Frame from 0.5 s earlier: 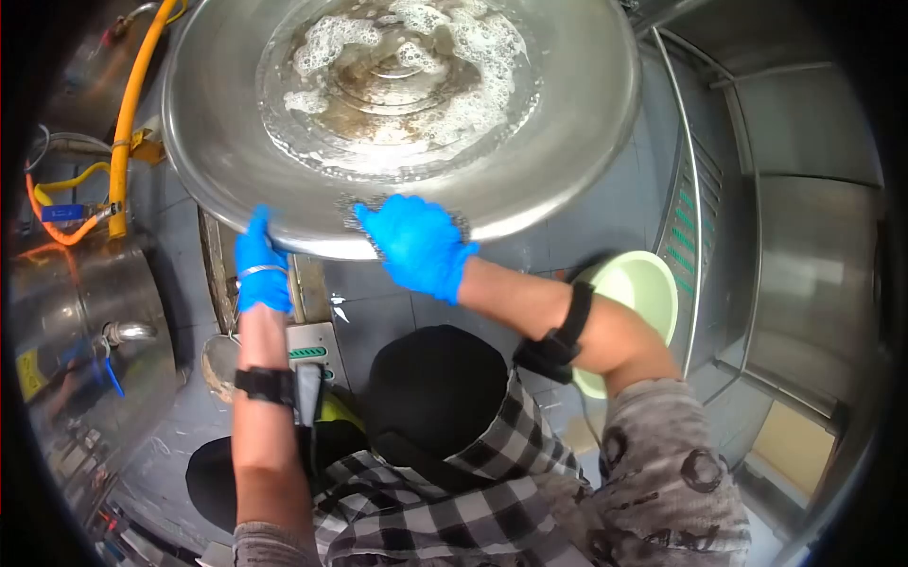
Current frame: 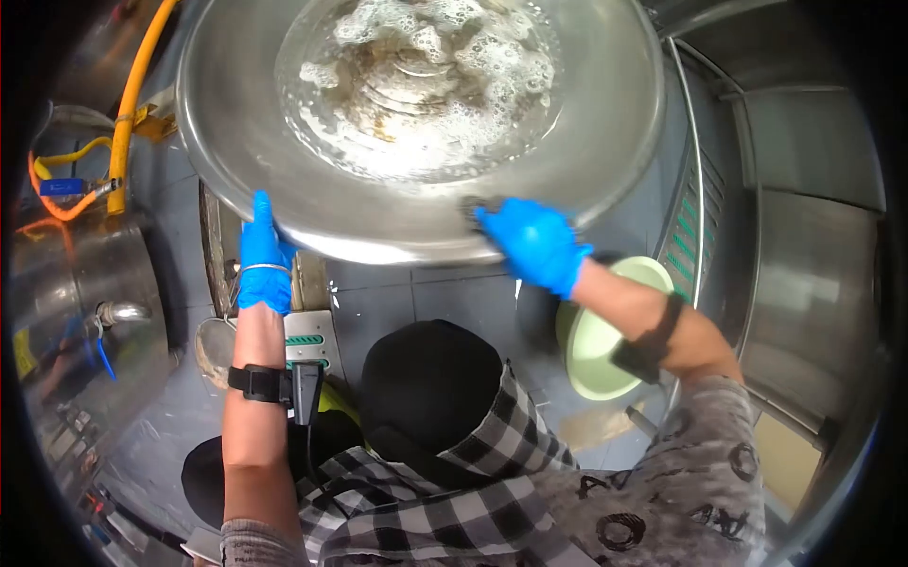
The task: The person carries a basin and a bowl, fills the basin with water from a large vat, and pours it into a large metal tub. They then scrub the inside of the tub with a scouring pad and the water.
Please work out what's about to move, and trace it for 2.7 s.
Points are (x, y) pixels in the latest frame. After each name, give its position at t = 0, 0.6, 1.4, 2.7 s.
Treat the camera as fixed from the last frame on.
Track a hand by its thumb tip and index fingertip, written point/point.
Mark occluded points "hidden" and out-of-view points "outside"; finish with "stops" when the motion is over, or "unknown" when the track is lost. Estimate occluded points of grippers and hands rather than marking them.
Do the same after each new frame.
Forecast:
large stainless steel tub: (420, 94) (441, 108) (422, 101) (449, 77)
steel wool scouring pad: (504, 224) (584, 187) (469, 254) (473, 207)
left hand: (265, 191)/(275, 187) (249, 178)/(261, 178) (256, 175)/(274, 175) (277, 151)/(295, 153)
right hand: (506, 235)/(483, 211) (563, 186)/(564, 174) (455, 255)/(437, 234) (489, 242)/(460, 214)

